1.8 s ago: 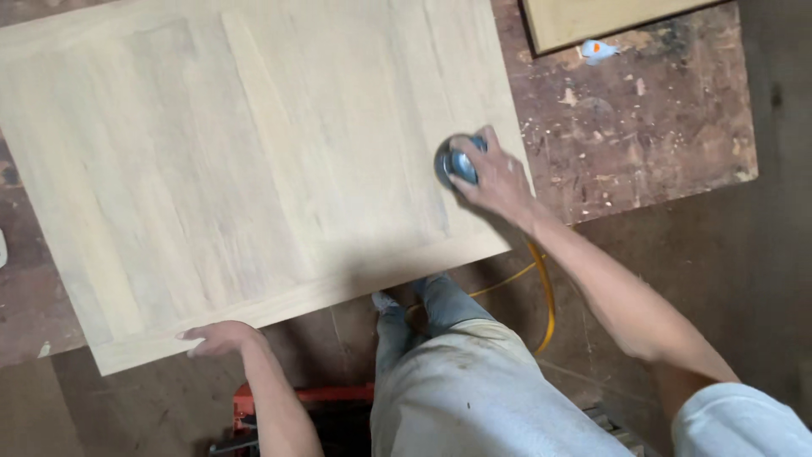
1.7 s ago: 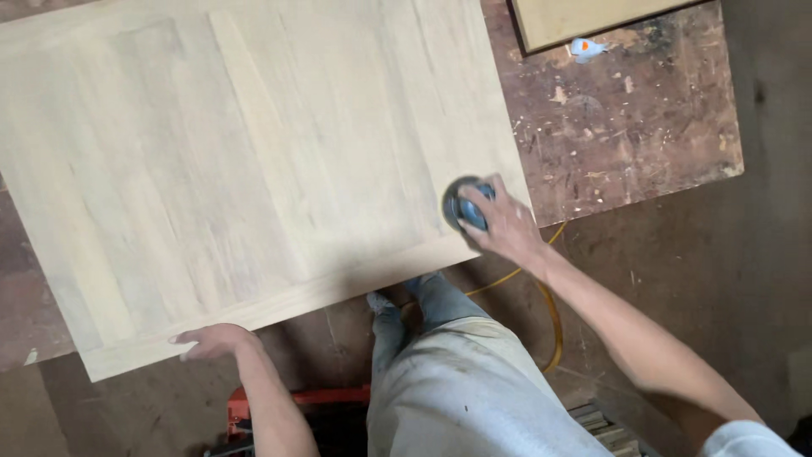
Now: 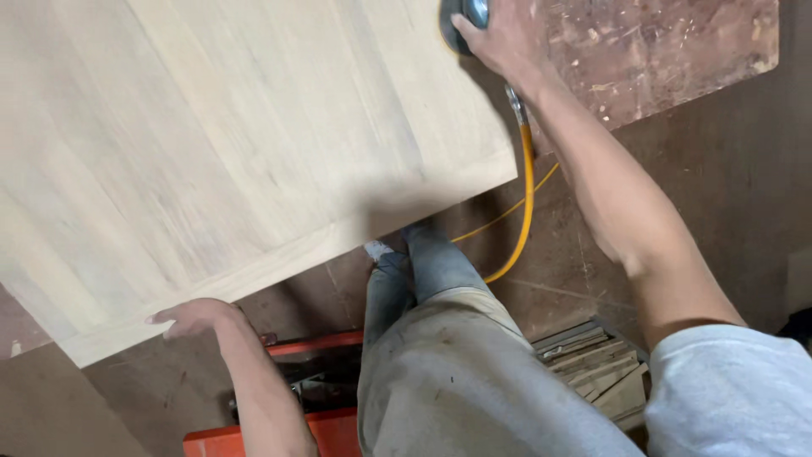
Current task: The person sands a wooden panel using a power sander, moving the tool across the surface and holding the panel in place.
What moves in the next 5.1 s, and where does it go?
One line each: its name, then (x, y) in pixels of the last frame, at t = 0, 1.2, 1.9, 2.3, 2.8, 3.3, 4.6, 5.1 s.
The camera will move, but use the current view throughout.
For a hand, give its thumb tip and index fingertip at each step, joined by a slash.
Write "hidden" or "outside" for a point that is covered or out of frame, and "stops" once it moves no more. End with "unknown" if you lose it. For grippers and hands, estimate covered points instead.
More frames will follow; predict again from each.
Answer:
blue pneumatic orbital sander: hidden (482, 181) outside outside (411, 159) outside outside (168, 190)
left hand: (152, 327)/(164, 334) (152, 321)/(168, 325) (152, 330)/(173, 333) (152, 331)/(180, 327) (155, 324)/(167, 331) (158, 324)/(173, 326) stops

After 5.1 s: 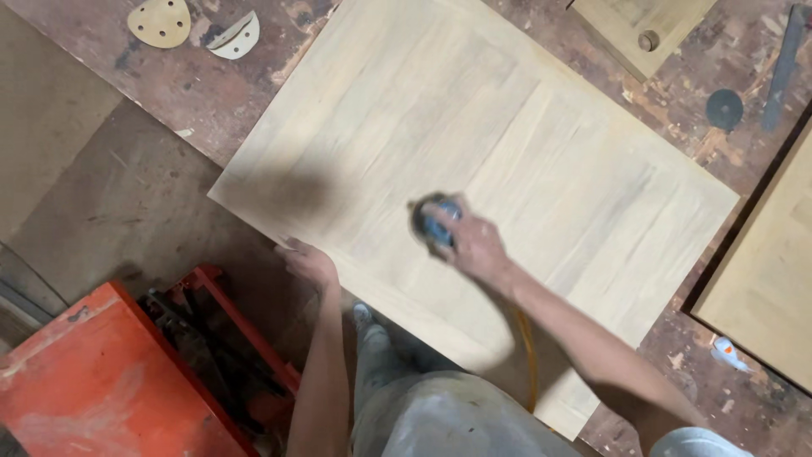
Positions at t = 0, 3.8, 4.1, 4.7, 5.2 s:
blue pneumatic orbital sander: (438, 221) (644, 92) (570, 42) (567, 39) (721, 162)
right hand: (427, 240)/(421, 207) (628, 95)/(664, 70) (549, 45)/(583, 12) (549, 51)/(579, 15) (701, 161)/(739, 151)

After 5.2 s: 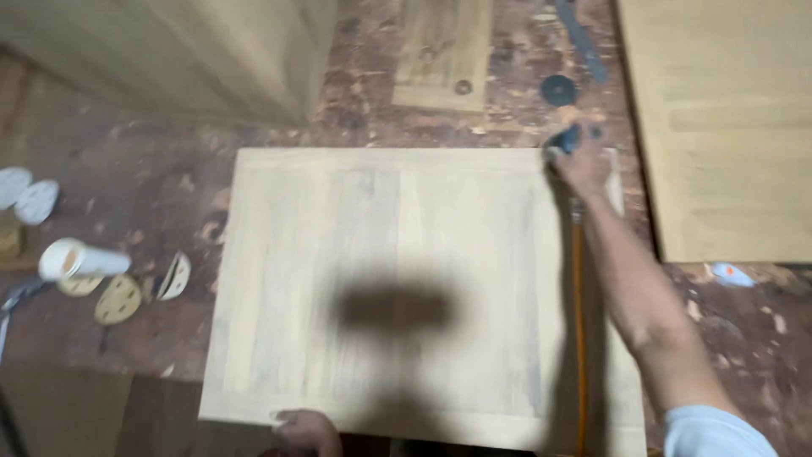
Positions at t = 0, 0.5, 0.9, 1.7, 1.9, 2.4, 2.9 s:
blue pneumatic orbital sander: (565, 143) (494, 150) (342, 159) (231, 154) (210, 194) (223, 177) (207, 183)
left hand: (280, 406)/(289, 410) (289, 424)/(271, 420) (272, 413)/(277, 423) (200, 387)/(204, 382) (197, 385)/(208, 385) (211, 379)/(216, 383) (207, 377)/(212, 381)
right hand: (549, 152)/(570, 128) (484, 151)/(505, 126) (333, 165)/(340, 139) (227, 163)/(226, 140) (210, 208)/(196, 180) (225, 187)/(213, 163) (209, 197)/(194, 170)

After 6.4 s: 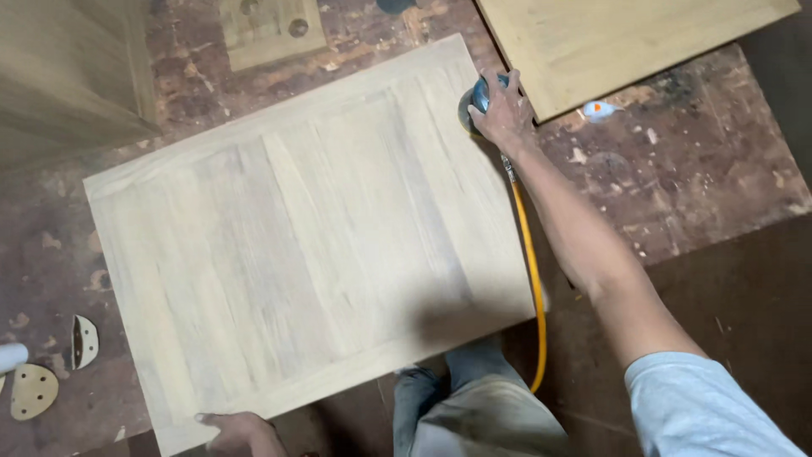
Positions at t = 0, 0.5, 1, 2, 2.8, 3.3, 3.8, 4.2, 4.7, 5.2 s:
blue pneumatic orbital sander: (481, 100) (544, 237) (514, 325) outside (449, 349) (503, 316) (237, 413) (144, 436) (97, 232) (114, 358)
left hand: (193, 417)/(220, 437) (216, 405)/(220, 436) (184, 421)/(177, 426) outside (187, 427)/(185, 430) (179, 434)/(189, 416) outside outside (215, 446)/(226, 431) (243, 421)/(247, 418)
right hand: (470, 108)/(482, 76) (531, 242)/(548, 213) (506, 331)/(515, 302) outside (437, 359)/(442, 333) (492, 321)/(508, 292) (245, 434)/(219, 406) (168, 445)/(111, 440) (99, 246)/(77, 221) (114, 382)/(96, 353)

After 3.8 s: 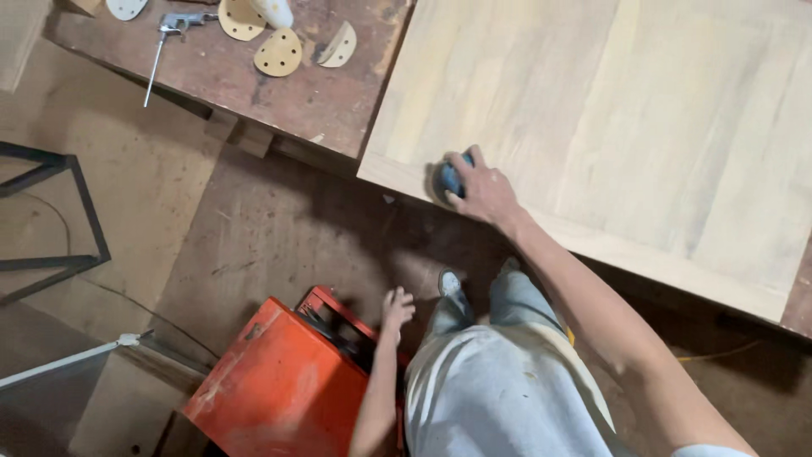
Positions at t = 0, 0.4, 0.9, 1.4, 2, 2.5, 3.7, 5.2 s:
blue pneumatic orbital sander: (453, 178) (364, 142) outside (399, 62) outside (451, 147) (515, 168) (678, 43)
left hand: (402, 277)/(392, 283) (403, 363)/(405, 369) (397, 194)/(400, 193) (415, 196)/(407, 200) (411, 193)/(407, 198) (409, 201)/(405, 204) (406, 196)/(406, 206) (524, 201)/(492, 205)
right hand: (447, 198)/(444, 162) (370, 164)/(346, 124) outside (388, 80)/(385, 49) outside (441, 168)/(430, 142) (499, 185)/(497, 156) (661, 60)/(679, 20)

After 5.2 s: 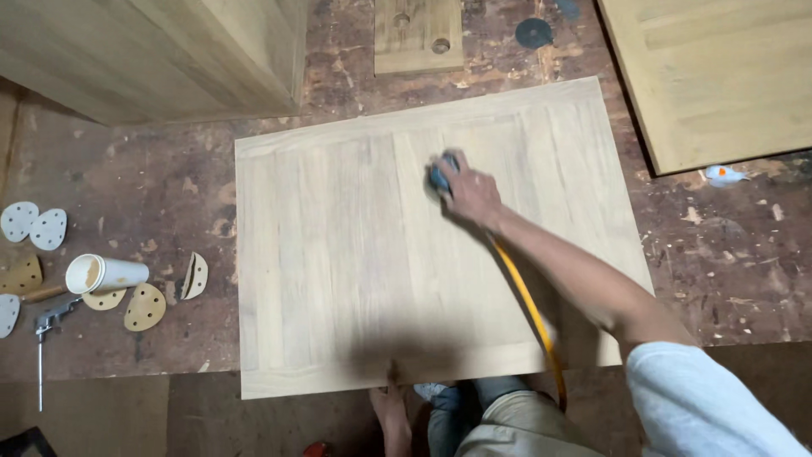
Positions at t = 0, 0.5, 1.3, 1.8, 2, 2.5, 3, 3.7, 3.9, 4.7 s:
blue pneumatic orbital sander: (443, 175) (472, 192) (546, 112) (589, 220) (612, 306) (553, 415) outside (717, 359) (764, 293) (732, 276)
left hand: (388, 361)/(374, 363) (387, 363)/(390, 387) (387, 362)/(395, 374) (390, 357)/(371, 368) (401, 382)/(397, 380) outside outside outside outside (520, 363)/(536, 355)
right hand: (438, 191)/(432, 160) (466, 210)/(462, 178) (533, 123)/(549, 80) (580, 230)/(597, 196) (601, 316)/(618, 280) (576, 401)/(557, 409) outside (706, 356)/(750, 338) (753, 288)/(804, 278) (722, 286)/(764, 253)

